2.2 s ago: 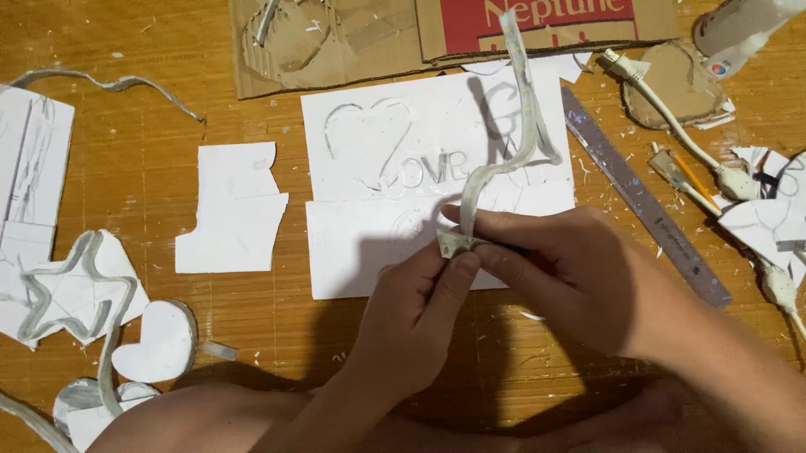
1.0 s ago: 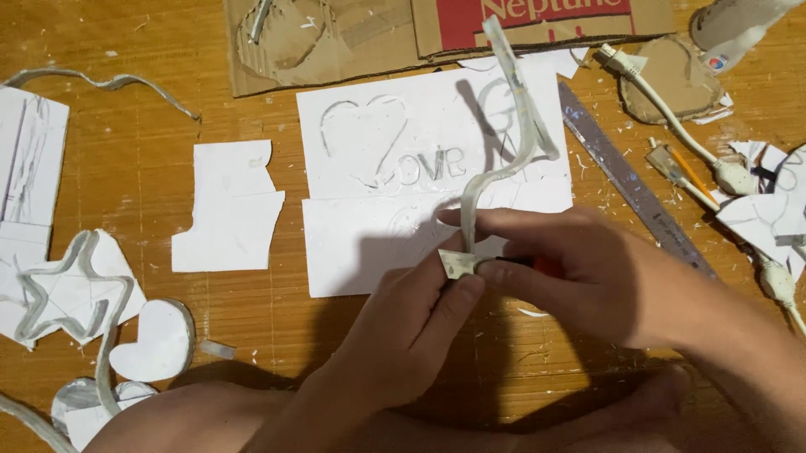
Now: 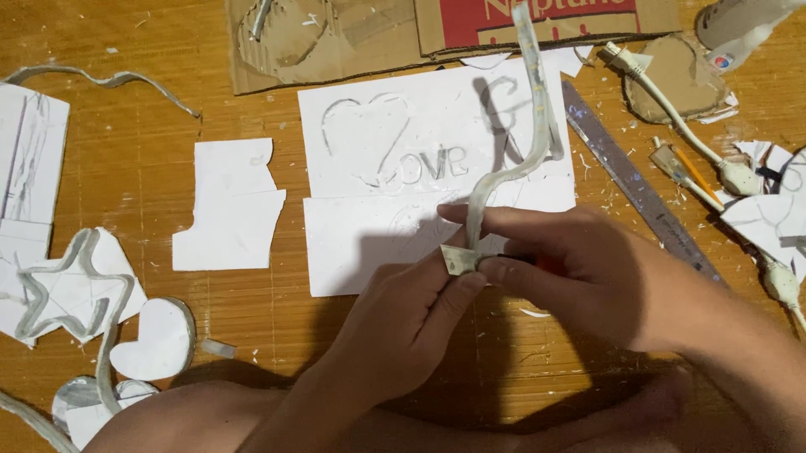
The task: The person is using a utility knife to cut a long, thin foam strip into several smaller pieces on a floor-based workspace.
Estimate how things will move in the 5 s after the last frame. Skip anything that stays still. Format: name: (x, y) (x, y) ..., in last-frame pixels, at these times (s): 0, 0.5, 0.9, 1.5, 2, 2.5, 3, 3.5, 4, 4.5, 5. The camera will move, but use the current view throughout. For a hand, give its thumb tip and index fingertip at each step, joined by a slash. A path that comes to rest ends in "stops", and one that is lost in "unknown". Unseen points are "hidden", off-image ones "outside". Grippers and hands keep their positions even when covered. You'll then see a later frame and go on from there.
long thin whitish strip: (476, 208) (477, 207) (475, 206) (468, 206) (439, 199) (474, 214) (467, 214) (475, 218) (471, 212) (485, 218) (480, 212)
orange and black utility knife: (542, 262) (543, 260) (544, 259) (534, 263) (588, 244) (539, 264) (532, 263) (538, 265) (534, 256) (548, 266) (540, 244)
left hand: (474, 282)/(483, 272) (474, 276)/(487, 275) (472, 272)/(488, 270) (474, 284)/(494, 287) (446, 247)/(476, 260) (474, 294)/(494, 292) (471, 288)/(493, 292) (475, 296)/(477, 297) (478, 285)/(473, 295) (477, 298)/(470, 295) (484, 289)/(490, 308)
right hand: (494, 270)/(444, 222) (488, 267)/(446, 223) (490, 262)/(448, 220) (491, 275)/(449, 211) (531, 249)/(487, 194) (493, 281)/(454, 261) (496, 281)/(453, 251) (504, 281)/(452, 256) (495, 271)/(457, 258) (495, 283)/(461, 253) (488, 260)/(496, 278)

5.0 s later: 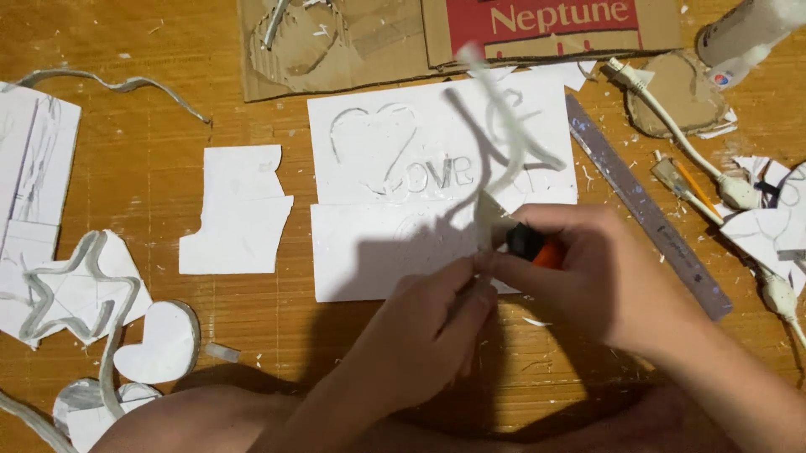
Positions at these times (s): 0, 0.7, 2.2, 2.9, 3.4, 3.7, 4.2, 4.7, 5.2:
long thin whitish strip: (484, 220) (503, 237) (489, 219) (501, 224) (505, 224) (496, 220) (421, 229) (395, 196) (474, 223)
orange and black utility knife: (542, 252) (577, 220) (544, 277) (578, 263) (575, 267) (562, 255) (514, 281) (590, 269) (549, 277)
left hand: (487, 295)/(493, 314) (462, 282)/(490, 297) (471, 303)/(489, 224) (482, 300)/(508, 239) (463, 296)/(490, 293) (459, 308)/(473, 281) (396, 207)/(443, 225) (397, 211)/(413, 198) (470, 260)/(463, 256)
right hand: (490, 267)/(498, 285) (516, 212)/(525, 236) (496, 292)/(496, 318) (518, 237)/(513, 255) (530, 225)/(522, 227) (500, 249)/(495, 270) (465, 294)/(466, 311) (590, 174)/(528, 198) (496, 240)/(469, 236)

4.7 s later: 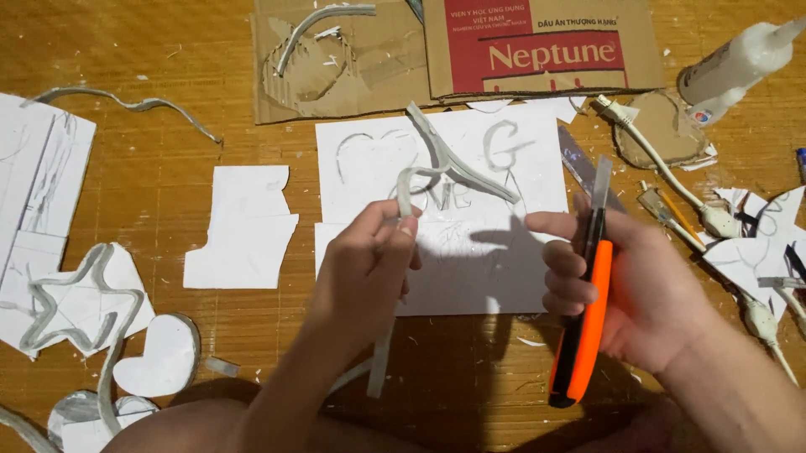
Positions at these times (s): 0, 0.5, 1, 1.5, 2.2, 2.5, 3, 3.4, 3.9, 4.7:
long thin whitish strip: (405, 214) (480, 242) (473, 242) (462, 251) (462, 250) (464, 245) (476, 239) (485, 236) (446, 222) (486, 240)
orange and black utility knife: (589, 289) (551, 295) (539, 275) (536, 280) (527, 290) (531, 290) (534, 290) (528, 300) (496, 260) (470, 269)
left hand: (408, 228)/(422, 216) (476, 278)/(469, 273) (465, 250)/(485, 269) (453, 242)/(492, 241) (452, 249)/(487, 275) (453, 242)/(458, 298) (462, 247)/(492, 283) (465, 244)/(500, 271) (440, 233)/(464, 223) (481, 289)/(501, 263)
right hand: (589, 200)/(531, 221) (502, 259)/(476, 254) (486, 285)/(482, 290) (482, 290)/(472, 297) (471, 305)/(475, 308) (474, 305)/(470, 285) (472, 310)/(467, 282) (467, 307)/(473, 296) (507, 267)/(500, 297) (493, 287)/(477, 298)

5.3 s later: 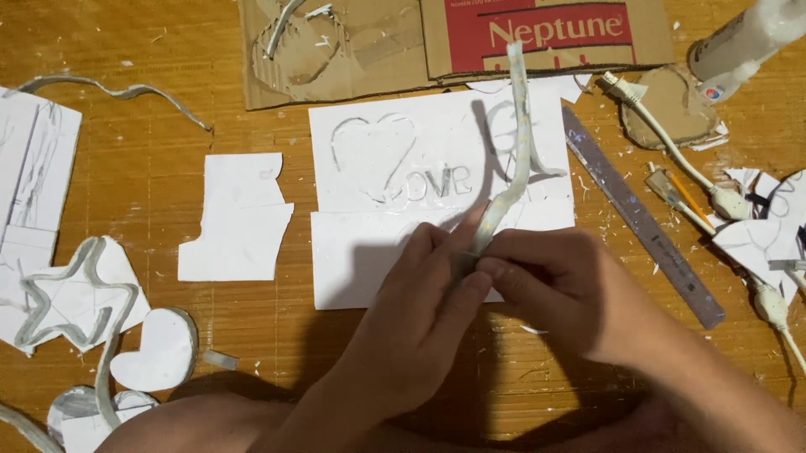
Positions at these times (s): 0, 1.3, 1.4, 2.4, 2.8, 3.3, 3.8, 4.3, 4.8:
long thin whitish strip: (486, 230) (458, 230) (458, 231) (477, 247) (485, 252) (479, 246) (476, 245) (472, 242) (465, 244)
orange and black utility knife: (471, 263) (452, 266) (452, 267) (458, 296) (463, 303) (459, 288) (460, 285) (457, 282) (528, 296)
left hand: (478, 284)/(483, 216) (463, 287)/(480, 278) (462, 284)/(480, 282) (474, 324)/(480, 250) (479, 326)/(491, 252) (473, 314)/(487, 257) (471, 305)/(496, 266) (470, 305)/(481, 241) (432, 269)/(485, 236)
right hand: (490, 280)/(473, 294) (477, 283)/(474, 309) (476, 285)/(472, 310) (485, 304)/(510, 334) (492, 310)/(512, 344) (488, 301)/(468, 313) (486, 300)/(475, 318) (488, 291)/(458, 297) (493, 326)/(503, 343)

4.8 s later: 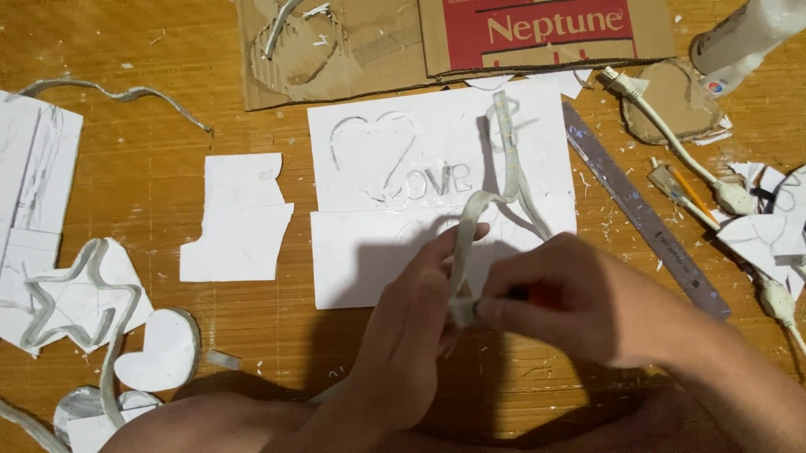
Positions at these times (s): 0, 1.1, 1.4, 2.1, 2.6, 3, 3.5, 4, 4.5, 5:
long thin whitish strip: (463, 243) (485, 240) (482, 238) (479, 238) (476, 236) (473, 234) (471, 231) (476, 235) stops
orange and black utility knife: (529, 294) (468, 274) (467, 273) (460, 268) (456, 263) (455, 261) (454, 262) (462, 268) (466, 267) (472, 268)
left hand: (429, 269)/(484, 234) (475, 299)/(495, 246) (474, 293)/(490, 241) (471, 292)/(487, 243) (467, 286)/(487, 256) (468, 280)/(481, 243) (465, 293)/(484, 244) (464, 296)/(494, 255) (471, 297)/(500, 256) (466, 290)/(488, 232)
right hand: (494, 325)/(503, 342) (496, 285)/(479, 301) (493, 283)/(493, 311) (487, 279)/(487, 313) (485, 275)/(492, 315) (485, 276)/(475, 297) (483, 276)/(485, 307) (489, 275)/(501, 314) (491, 276)/(499, 312) (501, 277)/(506, 313)

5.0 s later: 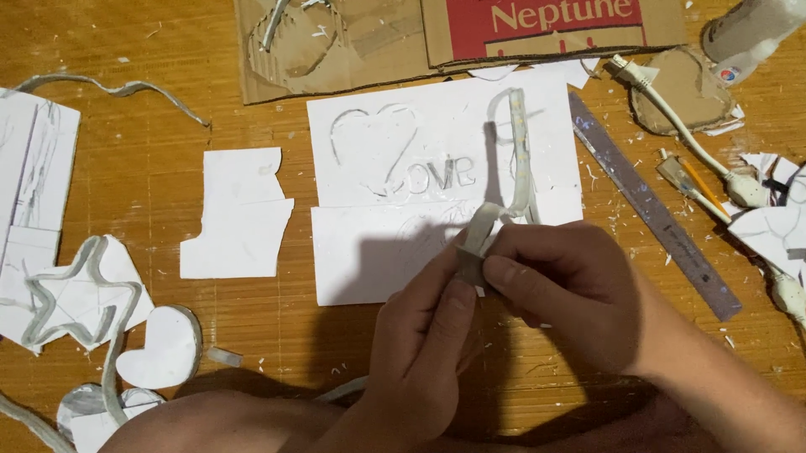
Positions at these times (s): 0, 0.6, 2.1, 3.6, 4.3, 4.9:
orange and black utility knife: (470, 267) (468, 269) (449, 260) (459, 273) (454, 266) (455, 266)
left hand: (462, 289)/(486, 229) (464, 296)/(479, 228) (453, 292)/(479, 241) (464, 297)/(492, 253) (456, 293)/(478, 243) (459, 292)/(483, 245)
right hand: (499, 276)/(504, 312) (500, 280)/(488, 299) (482, 273)/(471, 278) (491, 287)/(480, 306) (484, 282)/(481, 295) (487, 284)/(480, 298)

